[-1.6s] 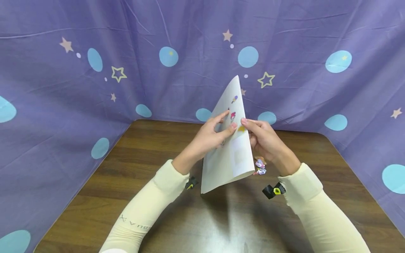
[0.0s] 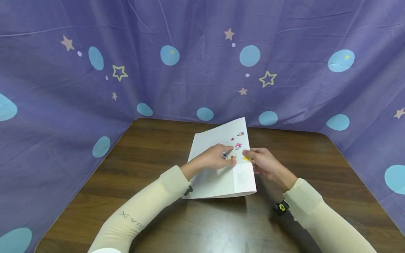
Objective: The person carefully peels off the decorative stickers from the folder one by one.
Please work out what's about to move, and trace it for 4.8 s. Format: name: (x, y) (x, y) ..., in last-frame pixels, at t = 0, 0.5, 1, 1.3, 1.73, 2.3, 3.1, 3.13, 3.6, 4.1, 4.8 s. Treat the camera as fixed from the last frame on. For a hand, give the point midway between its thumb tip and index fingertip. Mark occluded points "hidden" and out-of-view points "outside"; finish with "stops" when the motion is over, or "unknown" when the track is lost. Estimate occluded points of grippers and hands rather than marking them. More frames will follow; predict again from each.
left hand: (230, 154) (215, 149) (191, 145) (189, 148) (189, 150) (185, 152) (185, 152) (185, 152) (187, 148) (189, 144) (190, 141)
right hand: (237, 153) (242, 156) (240, 158) (240, 160) (240, 167) (241, 170) (240, 169) (240, 169) (239, 165) (229, 164) (227, 170)

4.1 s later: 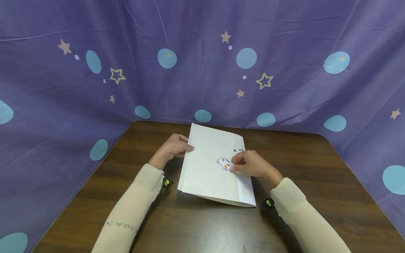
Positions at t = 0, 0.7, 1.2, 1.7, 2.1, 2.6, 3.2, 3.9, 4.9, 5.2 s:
large white paint palette sticker: (224, 164) (223, 163) (221, 164) (221, 165) (221, 163) (223, 162) (233, 155) (253, 162) hidden hidden
right hand: (227, 166) (225, 172) (223, 172) (221, 171) (221, 169) (223, 166) (233, 157) (254, 163) (238, 159) (236, 163)

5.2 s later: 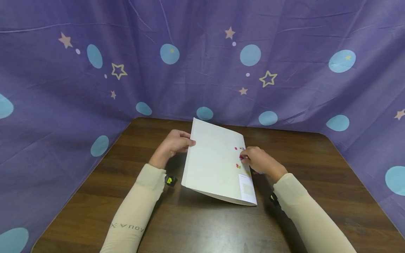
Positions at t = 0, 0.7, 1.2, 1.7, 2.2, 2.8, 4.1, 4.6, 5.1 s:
pink cartoon sticker: (242, 157) (242, 157) (242, 158) (244, 156) (256, 155) hidden hidden hidden hidden
right hand: (237, 161) (237, 158) (238, 158) (242, 155) (253, 156) (253, 163) (237, 149) stops

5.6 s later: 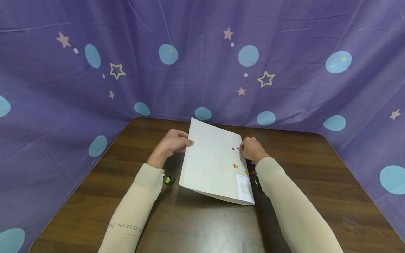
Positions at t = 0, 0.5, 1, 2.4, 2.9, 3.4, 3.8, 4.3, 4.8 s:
small purple and pink sticker: (239, 148) (239, 148) (241, 148) (253, 149) (256, 155) hidden hidden hidden hidden
right hand: (235, 149) (235, 149) (237, 150) (250, 149) (254, 156) (253, 156) (242, 151) (230, 147) (228, 149)

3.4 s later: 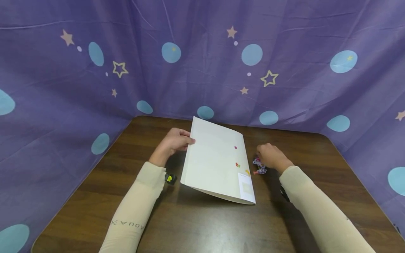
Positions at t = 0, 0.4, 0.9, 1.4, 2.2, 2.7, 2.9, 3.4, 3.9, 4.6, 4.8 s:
right hand: (255, 156) (244, 150) (232, 147) (230, 148) (231, 148) (234, 147) (239, 149) (253, 155) (256, 160) (247, 160) (243, 161)

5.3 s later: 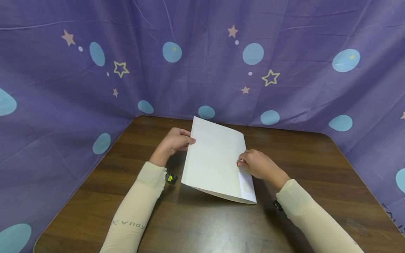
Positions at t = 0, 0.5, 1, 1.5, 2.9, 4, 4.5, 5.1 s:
right hand: (235, 165) (232, 166) (233, 166) (238, 164) (254, 165) (242, 171) stops

